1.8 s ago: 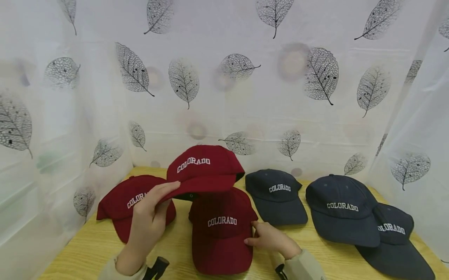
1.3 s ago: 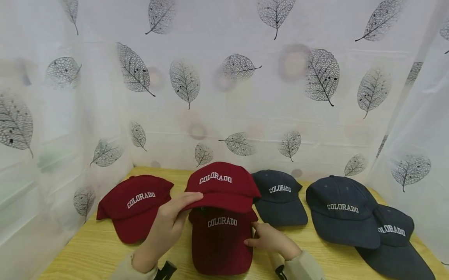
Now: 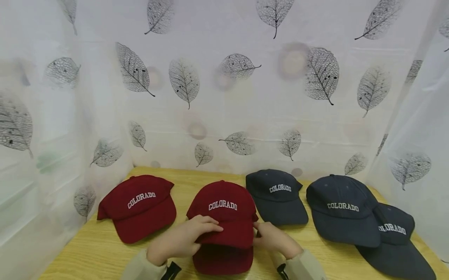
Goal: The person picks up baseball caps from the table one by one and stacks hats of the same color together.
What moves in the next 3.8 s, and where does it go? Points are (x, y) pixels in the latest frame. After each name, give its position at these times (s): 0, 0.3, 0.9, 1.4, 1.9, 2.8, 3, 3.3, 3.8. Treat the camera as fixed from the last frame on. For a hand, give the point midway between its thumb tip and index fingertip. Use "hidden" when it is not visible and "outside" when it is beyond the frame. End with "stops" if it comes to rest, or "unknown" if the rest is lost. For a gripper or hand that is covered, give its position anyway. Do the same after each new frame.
red Colorado baseball cap: (223, 212) (223, 218) (224, 222) (224, 221) (224, 221) (225, 225) (224, 226) (223, 231) (222, 232)
left hand: (212, 238) (212, 249) (214, 259) (216, 257) (202, 234) (199, 223) (200, 220) (199, 222) (194, 210)
right hand: (248, 238) (249, 233) (249, 237) (248, 236) (247, 236) (247, 237) (247, 240) (247, 246) (253, 219)

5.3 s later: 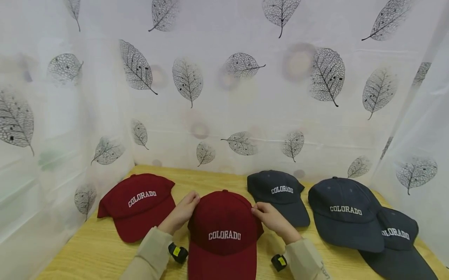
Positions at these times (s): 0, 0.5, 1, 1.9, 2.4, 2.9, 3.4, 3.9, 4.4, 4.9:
red Colorado baseball cap: (224, 237) (225, 238) (223, 239) (221, 234) (217, 221) stops
left hand: (199, 200) (201, 202) (194, 218) (193, 235) (192, 225) (192, 226) (186, 220) (168, 226) (163, 223) (162, 220)
right hand: (252, 213) (253, 212) (258, 229) (251, 247) (241, 237) (240, 237) stops

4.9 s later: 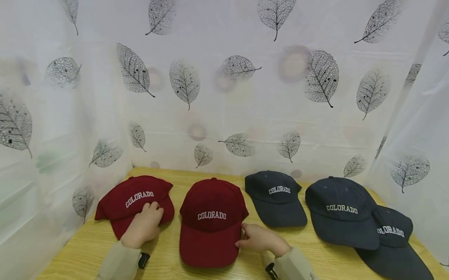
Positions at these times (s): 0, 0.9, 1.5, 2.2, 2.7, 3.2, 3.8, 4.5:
red Colorado baseball cap: (212, 222) (212, 224) (212, 224) (212, 224) (212, 224) (214, 225) (215, 245) (212, 257)
red Colorado baseball cap: (137, 205) (145, 188) (165, 171) (197, 181) (209, 178) (211, 186) (211, 202) (211, 212)
left hand: (160, 222) (149, 192) (152, 188) (167, 198) (195, 188) (209, 198) (210, 228) (204, 242)

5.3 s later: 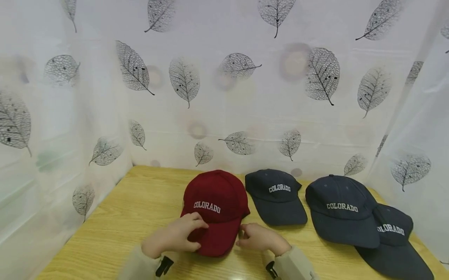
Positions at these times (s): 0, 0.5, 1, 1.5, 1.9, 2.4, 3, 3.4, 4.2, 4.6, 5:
left hand: (202, 237) (191, 211) (192, 212) (194, 212) (195, 216) (195, 214) (187, 201) (192, 201) (193, 205) (186, 219) (186, 226)
right hand: (237, 241) (235, 225) (238, 219) (239, 217) (238, 218) (237, 222) (248, 203) (241, 203) (244, 207) (246, 221) (242, 232)

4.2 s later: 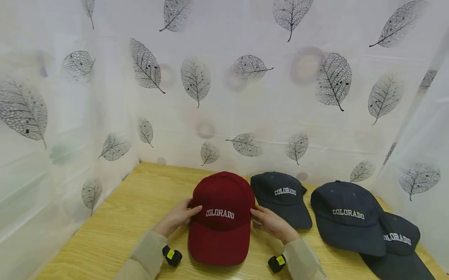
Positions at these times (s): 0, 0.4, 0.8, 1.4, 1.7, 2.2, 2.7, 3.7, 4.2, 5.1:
red Colorado baseball cap: (221, 218) (220, 217) (220, 217) (210, 208) (203, 203) (198, 197) stops
left hand: (200, 204) (192, 217) (192, 225) (182, 217) (177, 212) (171, 208) (174, 202) (226, 208) (242, 212) (245, 216)
right hand: (250, 208) (252, 222) (248, 233) (236, 223) (229, 217) (222, 214) (230, 213) (267, 218) (280, 222) (278, 213)

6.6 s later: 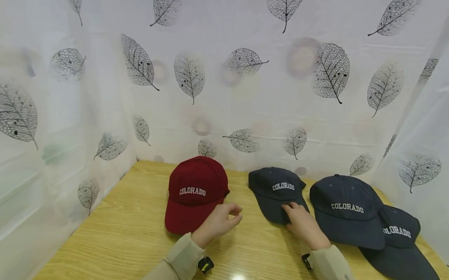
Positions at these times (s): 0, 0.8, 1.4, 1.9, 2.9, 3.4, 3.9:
navy Colorado baseball cap: (279, 194) (277, 184) (268, 180) (257, 178) (242, 185) (237, 183) (240, 197)
left hand: (243, 215) (241, 211) (234, 202) (221, 188) (225, 187) (213, 176) (212, 179)
right hand: (284, 216) (289, 200) (293, 195) (292, 199) (275, 211) (263, 221) (290, 195)

